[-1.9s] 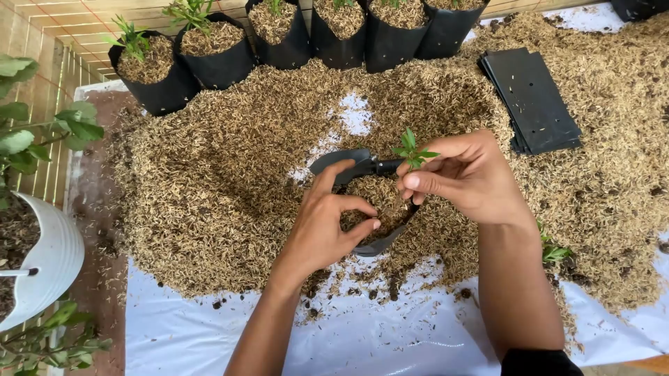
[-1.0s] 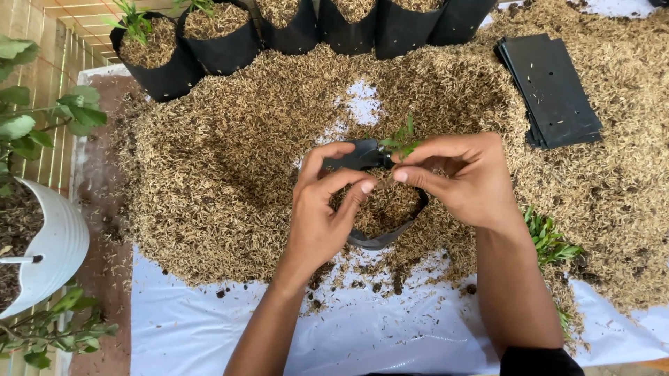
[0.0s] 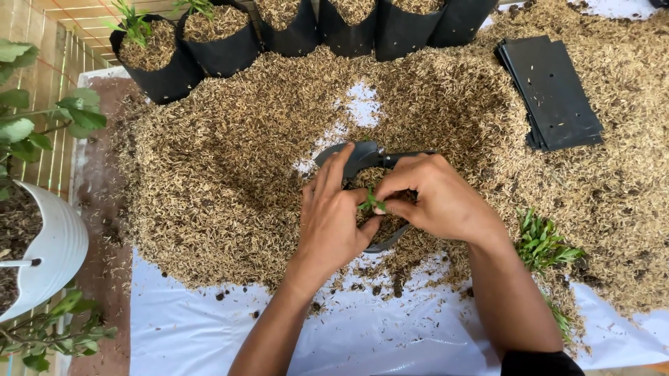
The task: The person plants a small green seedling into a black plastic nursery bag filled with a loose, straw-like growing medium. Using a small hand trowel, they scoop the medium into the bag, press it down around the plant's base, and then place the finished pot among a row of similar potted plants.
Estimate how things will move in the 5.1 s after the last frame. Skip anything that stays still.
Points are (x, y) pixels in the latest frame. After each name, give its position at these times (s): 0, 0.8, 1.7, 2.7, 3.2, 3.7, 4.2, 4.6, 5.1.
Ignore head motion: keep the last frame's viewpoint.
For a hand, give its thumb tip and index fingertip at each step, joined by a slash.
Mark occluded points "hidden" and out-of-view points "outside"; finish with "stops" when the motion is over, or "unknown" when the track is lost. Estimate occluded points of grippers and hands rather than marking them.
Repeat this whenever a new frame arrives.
small green seedling: (371, 203) (377, 197) (379, 191) (370, 191) (375, 194) (372, 199) stops
left hand: (373, 222)/(370, 209) (366, 215)/(367, 205) (376, 196)/(377, 197) (364, 205)/(369, 204) (372, 207)/(375, 205) (367, 215)/(367, 207) (366, 214)/(365, 210) (367, 216)/(371, 212) (363, 219)/(365, 211)
right hand: (391, 210)/(367, 203) (394, 205)/(373, 198) (390, 210)/(374, 196) (405, 216)/(392, 209) (379, 226)/(368, 190) (387, 214)/(377, 204) (399, 209)/(389, 215) (397, 208)/(386, 213) (393, 213)/(390, 221)

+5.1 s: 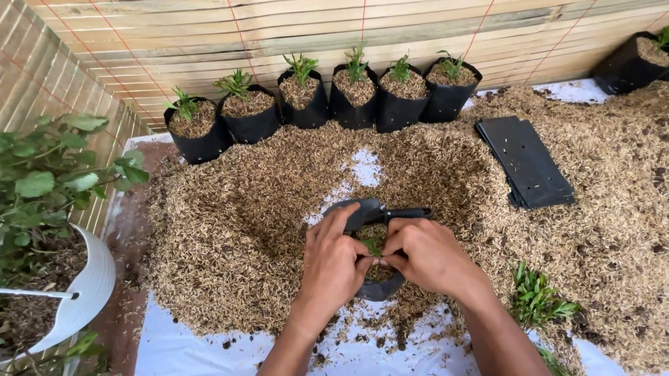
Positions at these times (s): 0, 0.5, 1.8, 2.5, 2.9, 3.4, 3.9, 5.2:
small green seedling: (373, 247) (372, 245) (372, 248) (372, 248) (372, 248) (372, 248) (379, 249) (391, 252)
black hand trowel: (374, 212) (374, 212) (350, 183) (377, 180) (422, 219) (446, 232) (442, 202) (395, 216)
left hand: (367, 266)/(368, 258) (367, 261)/(367, 259) (282, 208)/(292, 211) (321, 234)/(325, 241) (353, 269)/(358, 262) (362, 262)/(365, 241) (375, 259)/(377, 252) (379, 265)/(387, 259)
right hand: (393, 261)/(391, 268) (395, 262)/(387, 269) (375, 192)/(376, 185) (403, 186)/(401, 184) (449, 226)/(450, 223) (472, 242)/(484, 218) (476, 218)/(481, 200) (374, 228)/(375, 225)

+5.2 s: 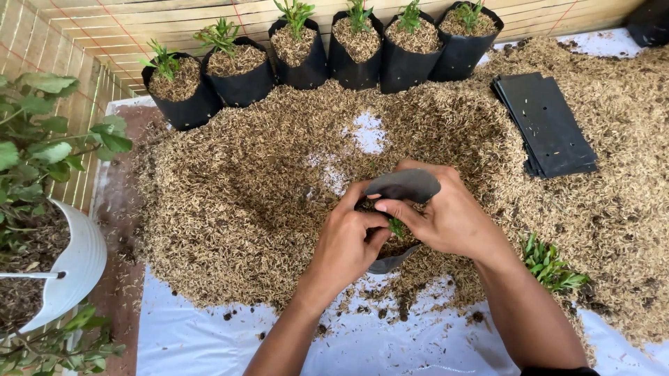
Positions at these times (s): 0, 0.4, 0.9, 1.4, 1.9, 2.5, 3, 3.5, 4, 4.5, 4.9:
small green seedling: (396, 226) (394, 218) (393, 215) (388, 210) (387, 208) (391, 207) (386, 211) stops
black hand trowel: (402, 188) (456, 171) (442, 219) (467, 247) (428, 265) (453, 254) (463, 201) (458, 187) (393, 199) (398, 216) (407, 219)
left hand: (383, 239)/(391, 233) (384, 232)/(389, 228) (382, 227)/(392, 222) (379, 223)/(387, 223) (379, 221)/(388, 221) (380, 224)/(387, 222) (380, 232)/(383, 233) (354, 222)/(355, 199) (342, 219)/(349, 226) (345, 230)/(349, 237) (346, 231)/(349, 237)
right hand: (378, 202)/(379, 198) (415, 190)/(417, 187) (406, 227)/(401, 224) (418, 244)/(407, 235) (392, 264)/(379, 242) (412, 253)/(398, 236) (424, 207)/(422, 195) (415, 194)/(413, 181) (365, 215)/(363, 212) (367, 231)/(363, 224) (371, 233)/(365, 220)

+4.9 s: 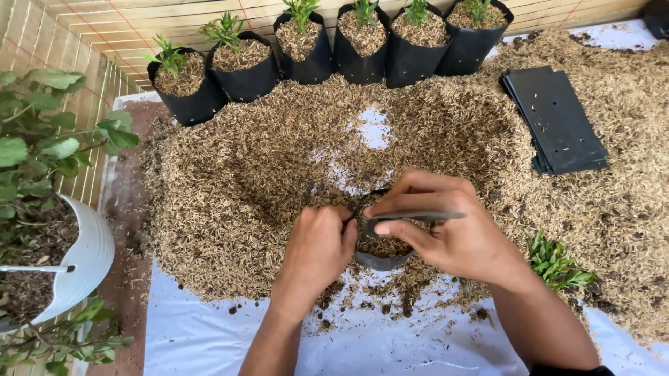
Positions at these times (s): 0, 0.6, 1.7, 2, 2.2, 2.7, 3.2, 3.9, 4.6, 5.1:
black hand trowel: (412, 216) (464, 227) (481, 204) (471, 217) (448, 227) (418, 230) (403, 196) (431, 161) (463, 187) (478, 168)
left hand: (350, 227)/(353, 233) (352, 224)/(354, 228) (354, 226)/(355, 233) (355, 229)/(352, 232) (353, 230)/(351, 239) (347, 228)/(351, 236) (340, 230)/(347, 240) (348, 225)/(351, 236) (360, 220)/(356, 207) (375, 232)/(377, 215)
right hand: (375, 230)/(369, 216) (422, 237)/(416, 224) (441, 220)/(454, 217) (429, 231)/(435, 225) (412, 240)/(406, 227) (383, 239)/(374, 228) (374, 206)/(375, 199) (397, 179)/(399, 160) (420, 209)/(418, 186) (431, 189)/(429, 166)

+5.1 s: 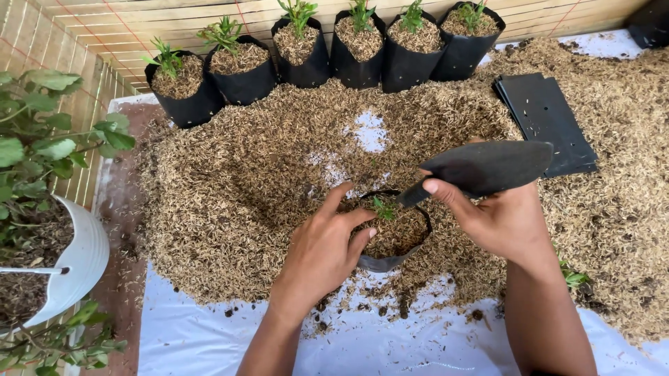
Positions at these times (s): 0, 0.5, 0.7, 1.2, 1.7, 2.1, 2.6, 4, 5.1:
small green seedling: (384, 210) (383, 228) (386, 223) stops
black hand trowel: (473, 169) (431, 176) (444, 175) (471, 193) (467, 121) (382, 127) (314, 163) (447, 184) (421, 157)
left hand: (372, 233)/(374, 217) (373, 236)/(372, 240) (377, 234)/(382, 221) (375, 237)/(378, 227) (340, 206)/(340, 192) (300, 191)/(299, 186) (281, 184)/(289, 182) (363, 237)/(366, 220) (366, 242)/(376, 228)
right hand: (428, 190)/(425, 167) (397, 200)/(392, 179) (405, 199)/(400, 178) (423, 215)/(423, 190) (444, 143)/(454, 148) (401, 129)/(400, 104) (322, 167)/(319, 158) (471, 185)/(471, 178) (387, 184)/(389, 169)

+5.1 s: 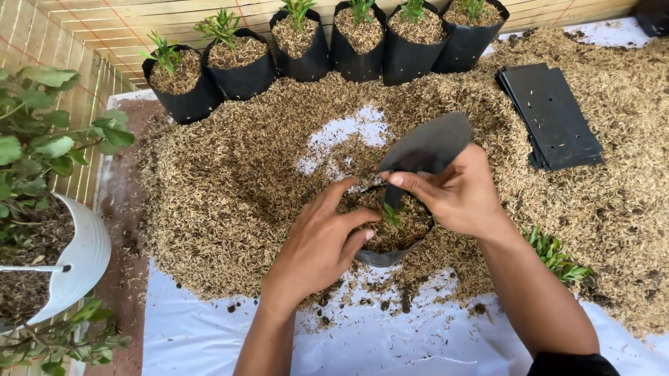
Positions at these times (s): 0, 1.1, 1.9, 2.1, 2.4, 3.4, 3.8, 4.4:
black hand trowel: (423, 151) (396, 187) (463, 172) (455, 168) (450, 157) (484, 154) (395, 171) (410, 191)
left hand: (367, 237)/(377, 223) (352, 230)/(353, 224) (380, 230)/(383, 213) (377, 232)/(377, 216) (377, 234)/(378, 220) (359, 226)/(350, 203) (344, 219)/(354, 221) (344, 221)/(352, 225)
right hand: (389, 178)/(391, 164) (365, 216)/(360, 198) (417, 193)/(417, 174) (410, 189)/(409, 174) (408, 178)/(407, 164) (431, 168)/(426, 158) (371, 179)/(365, 175) (375, 206)/(366, 189)

